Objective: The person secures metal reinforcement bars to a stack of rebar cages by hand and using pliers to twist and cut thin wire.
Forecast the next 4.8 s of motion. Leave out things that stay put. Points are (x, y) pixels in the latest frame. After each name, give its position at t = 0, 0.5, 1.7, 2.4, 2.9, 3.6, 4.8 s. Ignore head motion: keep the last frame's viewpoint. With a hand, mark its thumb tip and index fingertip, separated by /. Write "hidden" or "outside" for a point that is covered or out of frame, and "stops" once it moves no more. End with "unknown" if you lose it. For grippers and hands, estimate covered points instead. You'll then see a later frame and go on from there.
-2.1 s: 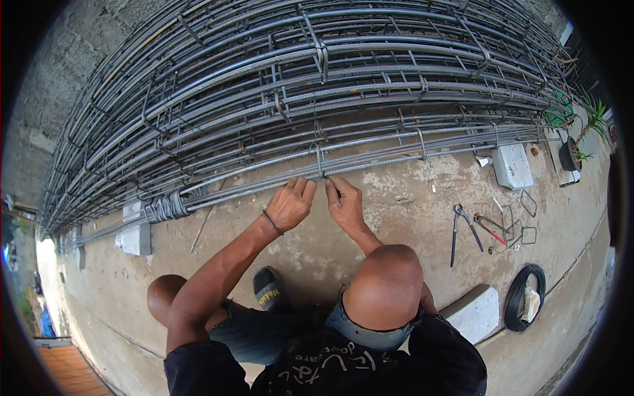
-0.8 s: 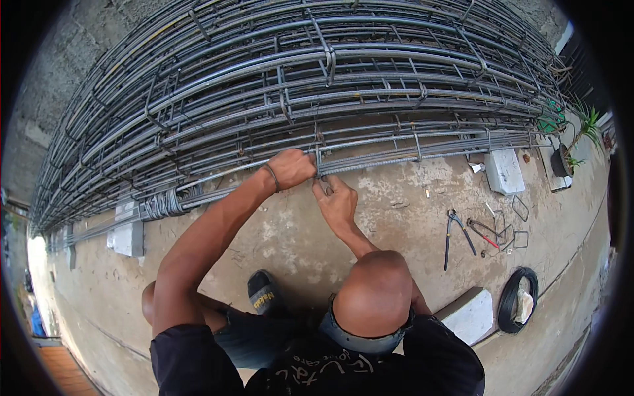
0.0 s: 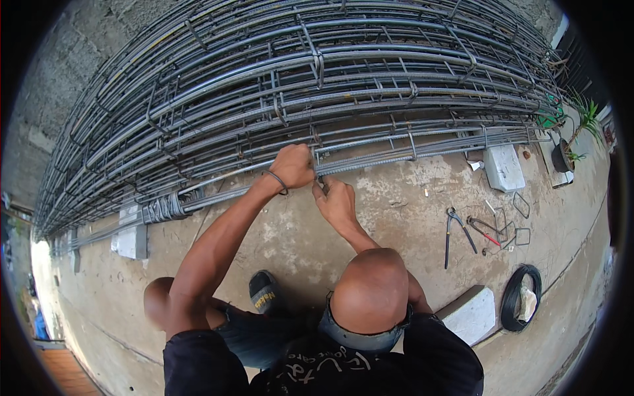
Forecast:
dark-handled pliers with yellow bands: (455, 229) (455, 229) (455, 229) (455, 229) (455, 229) (455, 229) (458, 195)
short thin tie wire: (317, 176) (313, 179) (303, 170) (299, 170) (315, 173) stops
left hand: (311, 173)/(306, 169) (313, 176)/(312, 180) (321, 172)/(321, 167) (310, 160)/(312, 155) (325, 171)/(330, 166) (319, 176)/(342, 175) (317, 186)/(323, 187)
right hand: (318, 186)/(322, 184) (322, 181)/(326, 182) (337, 171)/(325, 165) (341, 174)/(327, 167) (338, 168)/(344, 175) (466, 231)/(476, 221) (476, 224)/(470, 212)

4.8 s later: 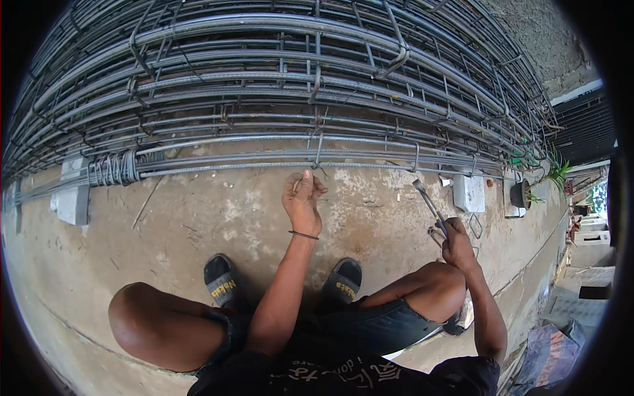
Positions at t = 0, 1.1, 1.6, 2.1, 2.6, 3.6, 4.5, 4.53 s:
dark-handled pliers with yellow bands: (434, 210) (367, 164) (363, 193) (359, 190) (362, 164) (378, 173) (373, 144) (374, 145)
short thin tie wire: (317, 165) (317, 165) (317, 165) (317, 165) (315, 162) (337, 167) (337, 161) (336, 160)
left hand: (304, 173)/(309, 175) (324, 165)/(338, 158) (323, 180)/(343, 171) (327, 175)/(343, 166) (329, 168)/(346, 156) (357, 148)/(373, 156) (357, 145)/(369, 128) (360, 148)/(372, 133)
right hand: (446, 240)/(442, 228) (415, 179)/(405, 149) (409, 230)/(396, 192) (389, 227)/(389, 189) (405, 166)/(400, 140) (414, 186)/(429, 179) (421, 126)/(423, 121) (421, 139)/(425, 133)

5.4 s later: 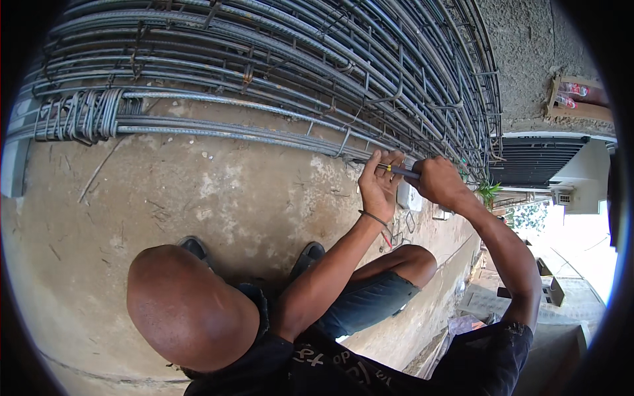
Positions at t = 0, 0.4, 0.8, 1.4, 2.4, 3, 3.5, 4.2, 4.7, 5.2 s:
dark-handled pliers with yellow bands: (391, 169) (384, 190) (378, 190) (382, 188) (386, 184) (393, 180) (381, 177) (376, 185) (382, 180) (383, 180)
left hand: (375, 154)/(385, 156) (367, 150)/(376, 166) (371, 160)/(382, 160) (369, 151)/(368, 169) (377, 151)/(374, 172) (380, 151)/(384, 160) (371, 152)/(379, 161) (348, 150)/(369, 152) (365, 152)/(381, 152) (367, 152)/(380, 153)
right hand: (413, 179)/(422, 180) (394, 210)/(397, 216) (396, 200)/(392, 204) (396, 203)/(400, 183) (401, 209)/(409, 191) (405, 193)/(411, 189) (408, 199)/(413, 175) (392, 196)/(405, 198) (404, 183)/(415, 184) (403, 184)/(414, 185)

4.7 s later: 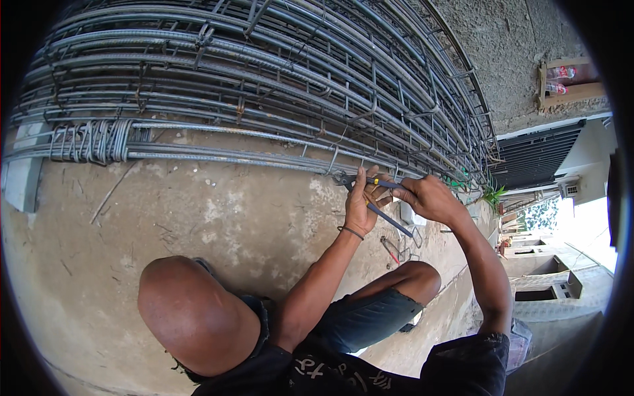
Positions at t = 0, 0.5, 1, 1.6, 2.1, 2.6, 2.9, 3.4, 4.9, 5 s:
dark-handled pliers with yellow bands: (373, 194) (375, 194) (374, 190) (391, 186) (346, 249) (312, 245) stops
bundle of long steel rebar rods: (330, 168) (330, 168) (330, 168) (330, 168) (330, 168) (324, 164) (321, 160) (319, 158) (333, 159) (333, 159)
left hand: (356, 169)/(373, 168) (358, 169)/(372, 169) (364, 163)/(365, 179) (397, 182)/(391, 182) (308, 134)/(308, 127) (253, 162)/(266, 157) (269, 144)/(289, 140) (284, 150)/(300, 144) (305, 167)/(325, 132) (304, 171)/(327, 134)
right hand: (396, 195)/(408, 194) (395, 196)/(407, 196) (395, 215)/(412, 173) (409, 204)/(404, 216) (360, 260)/(353, 255) (331, 168)/(344, 153) (317, 166)/(327, 147) (309, 170)/(321, 155) (306, 222)/(309, 211) (301, 220)/(304, 209)

